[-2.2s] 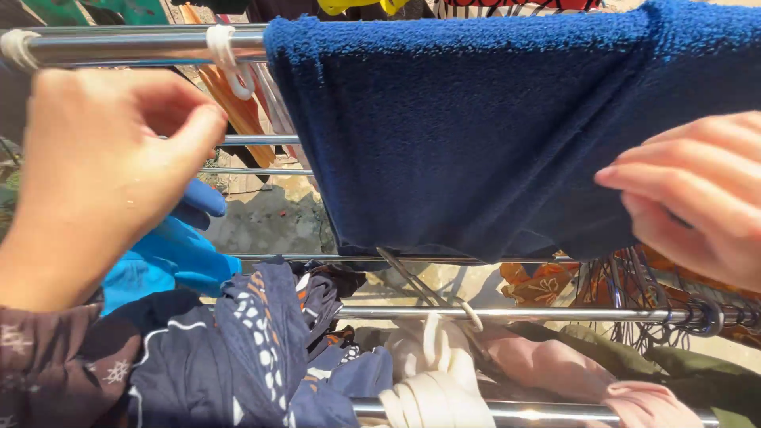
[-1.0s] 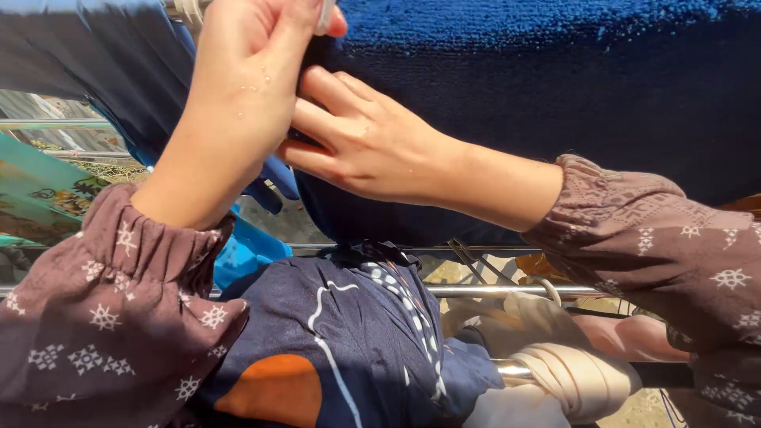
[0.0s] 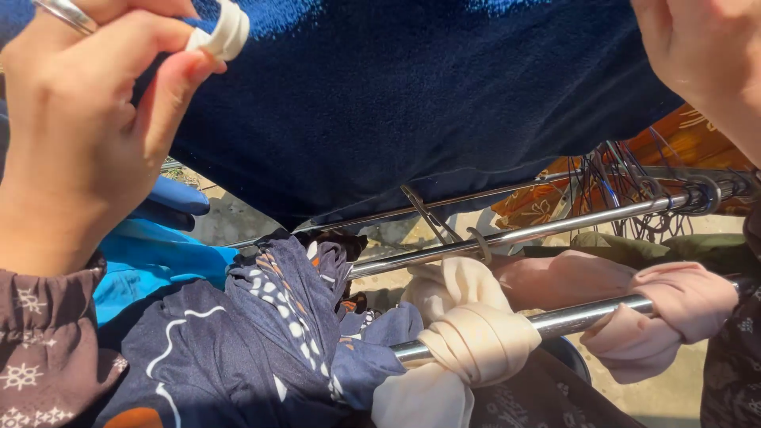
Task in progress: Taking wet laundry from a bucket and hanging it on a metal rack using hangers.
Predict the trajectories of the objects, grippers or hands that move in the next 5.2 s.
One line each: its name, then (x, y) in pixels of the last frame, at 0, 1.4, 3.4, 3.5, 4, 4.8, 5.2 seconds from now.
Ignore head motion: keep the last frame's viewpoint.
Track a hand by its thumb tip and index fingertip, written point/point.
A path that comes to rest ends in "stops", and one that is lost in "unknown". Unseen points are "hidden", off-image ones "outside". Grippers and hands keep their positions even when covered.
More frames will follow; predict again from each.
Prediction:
dark blue towel: (416, 95) (458, 80) hidden hidden hidden hidden hidden
left hand: (210, 53)/(189, 58) outside/(307, 11) outside outside outside (485, 424)/(484, 421) (480, 412)/(480, 409)
right hand: (652, 13)/(654, 17) (694, 16)/outside outside outside outside (548, 375)/(551, 368) (502, 380)/(514, 368)

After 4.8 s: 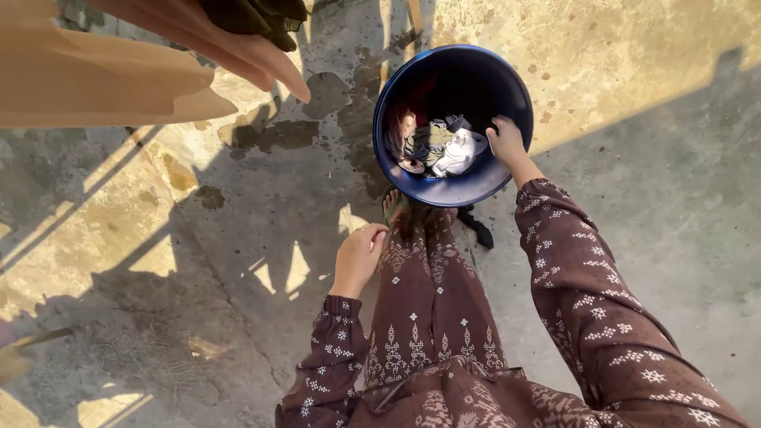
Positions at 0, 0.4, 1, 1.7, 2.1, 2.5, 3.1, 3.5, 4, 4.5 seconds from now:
black garment: (458, 121) (439, 136) (442, 234) outside outside outside outside (2, 422) outside outside
left hand: (383, 235)/(385, 231) (381, 221)/(383, 216) (418, 193)/(452, 193) outside outside outside outside outside/(78, 377) (305, 30)/(331, 43) outside
right hand: (488, 127)/(492, 115) (429, 161)/(442, 139) (470, 347)/(479, 324) outside outside unknown

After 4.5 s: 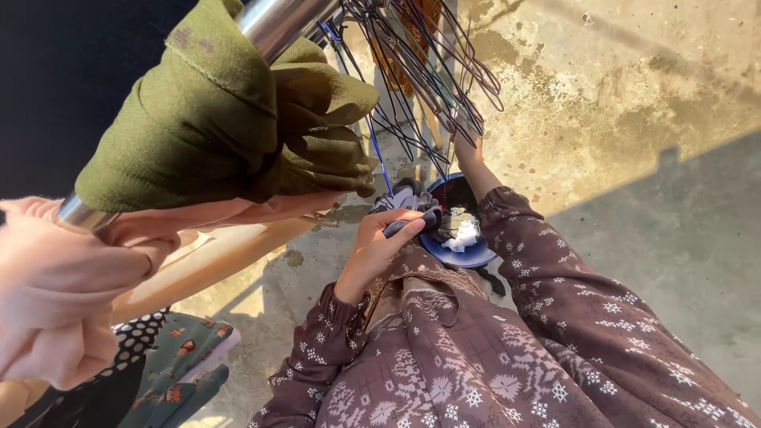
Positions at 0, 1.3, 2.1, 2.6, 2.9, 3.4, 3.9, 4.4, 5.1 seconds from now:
black garment: (408, 208) (343, 292) (314, 408) outside outside outside outside outside outside
blue wire hanger: hidden (467, 300) (370, 353) outside outside outside (269, 388) outside outside
left hand: (422, 224)/(423, 219) (332, 267)/(333, 253) outside outside outside outside outside outside outside
right hand: (458, 112)/(454, 112) (478, 295)/(480, 303) (358, 348)/(346, 338) (343, 358)/(344, 333) (350, 376)/(345, 363) (296, 427)/(288, 413) (267, 389)/(280, 377) outside outside

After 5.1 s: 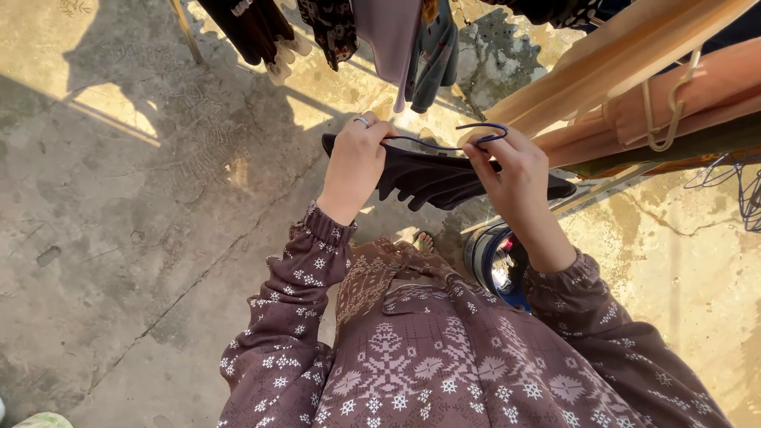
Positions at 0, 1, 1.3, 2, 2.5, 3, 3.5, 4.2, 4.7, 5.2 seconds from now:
black garment: (434, 176) (85, 52) outside outside outside outside outside hidden hidden hidden
blue wire hanger: (464, 147) outside outside outside outside outside hidden hidden hidden hidden
olive underwear with black waistband: (496, 263) (496, 263) (496, 263) (496, 263) (496, 263) (496, 263) (496, 263) (496, 263) (496, 263) (519, 269)
left hand: (375, 145)/(388, 131) outside outside outside outside outside (238, 107)/(247, 108) (478, 237)/(478, 234) (510, 249)/(509, 251) (501, 240)/(498, 244)
right hand: (470, 144)/(474, 141) outside outside outside outside outside (239, 159)/(264, 150) (447, 279)/(452, 273) (498, 280)/(496, 280) (507, 276)/(518, 278)

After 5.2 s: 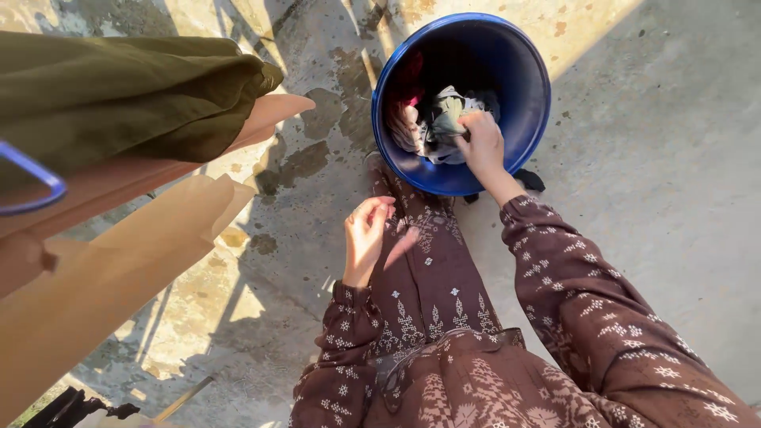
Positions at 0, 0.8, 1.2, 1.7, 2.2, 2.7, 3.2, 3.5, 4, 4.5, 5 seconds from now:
olive underwear with black waistband: (446, 121) (440, 376) (441, 321) (355, 234) (349, 218) (423, 210) hidden hidden hidden hidden hidden
magenta garment: (408, 83) (408, 83) (408, 83) (408, 83) (410, 146) (440, 160) (416, 191) (425, 184) (426, 176) (428, 166) (430, 157)
blue polka-dot garment: hidden hidden hidden hidden (423, 78) (423, 78) (423, 78) (417, 95) (443, 157) (468, 190) (503, 104)
left hand: (383, 202)/(391, 199) (409, 305)/(425, 261) (389, 257)/(407, 273) (332, 210)/(331, 225) (325, 196)/(320, 208) (433, 179)/(423, 151) (404, 201)/(400, 182) (412, 194)/(408, 175) (410, 212)/(397, 203) (443, 234)/(431, 219) (442, 203)/(425, 182)
right hand: (456, 138)/(462, 123) (452, 401)/(457, 370) (456, 301)/(457, 306) (441, 117)/(433, 121) (416, 163)/(422, 155) (447, 179)/(460, 164) (453, 80)/(455, 76) (414, 98)/(417, 95) (409, 222)/(409, 217) (463, 277)/(475, 284) (490, 158)/(511, 126)

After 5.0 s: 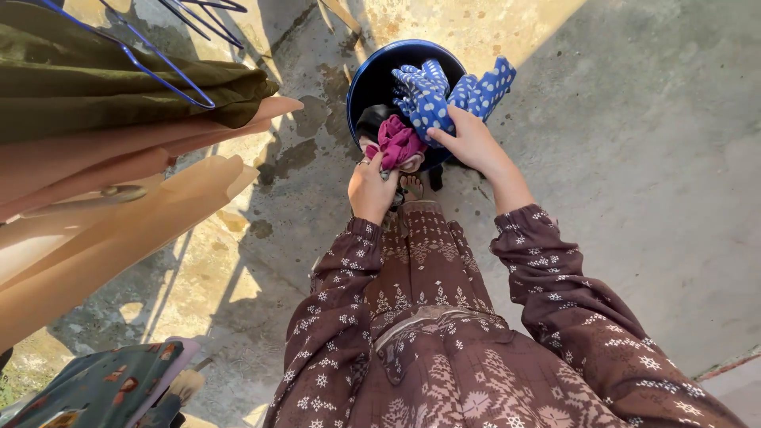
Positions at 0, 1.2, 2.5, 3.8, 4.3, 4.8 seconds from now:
olive underwear with black waistband: hidden outside outside (123, 276) (155, 296) (132, 309)
magenta garment: (396, 143) hidden (389, 111) stops
blue polka-dot garment: (446, 97) hidden (421, 105) stops
dark blue wire hanger: hidden hidden hidden (118, 6) (331, 161) (371, 270)
left hand: (398, 168)/(386, 153) outside outside (125, 275)/(103, 259) (112, 270)/(79, 268) (98, 292)/(62, 295)
right hand: (430, 132)/(444, 109) (298, 412)/(301, 401) (306, 363)/(263, 354) (182, 51)/(134, 22) (369, 206)/(361, 167) (372, 274)/(357, 257)

